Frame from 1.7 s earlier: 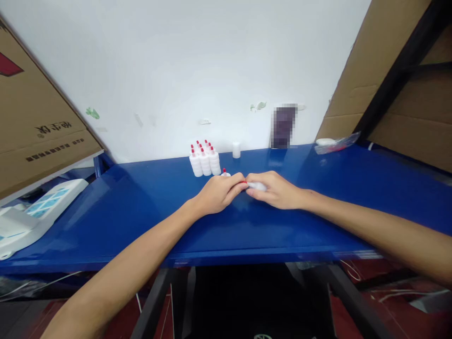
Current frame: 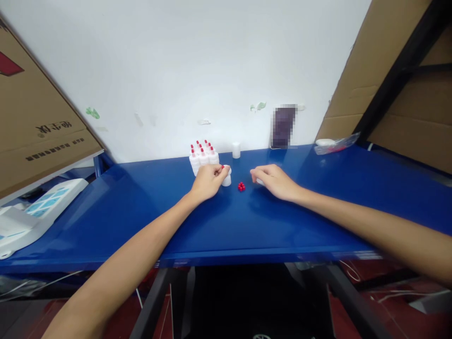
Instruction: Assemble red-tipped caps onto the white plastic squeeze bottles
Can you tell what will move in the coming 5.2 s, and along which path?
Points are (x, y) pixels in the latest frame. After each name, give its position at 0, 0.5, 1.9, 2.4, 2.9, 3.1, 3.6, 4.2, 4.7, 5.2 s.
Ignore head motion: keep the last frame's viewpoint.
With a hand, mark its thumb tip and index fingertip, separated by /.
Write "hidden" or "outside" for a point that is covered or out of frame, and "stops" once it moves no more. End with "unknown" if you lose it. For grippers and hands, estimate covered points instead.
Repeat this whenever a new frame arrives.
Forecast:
white plastic squeeze bottle: (259, 180) (260, 181) (249, 186) (224, 166) (255, 192) (248, 185) (233, 170) (217, 154) (223, 167) (194, 164)
left hand: (231, 166)/(218, 181) (232, 167)/(220, 180) (242, 180)/(237, 185) (224, 159)/(217, 169) (248, 187)/(242, 185) (251, 192)/(248, 192) (255, 197)/(249, 195) (219, 149)/(215, 151) (224, 158)/(225, 160) (195, 156)/(195, 156)
right hand: (250, 170)/(256, 184) (252, 168)/(255, 186) (245, 186)/(243, 191) (244, 186)/(244, 196) (248, 178)/(249, 196) (243, 191)/(245, 197) (249, 194)/(251, 202) (257, 165)/(248, 173) (254, 174)/(258, 186) (242, 155)/(241, 151)

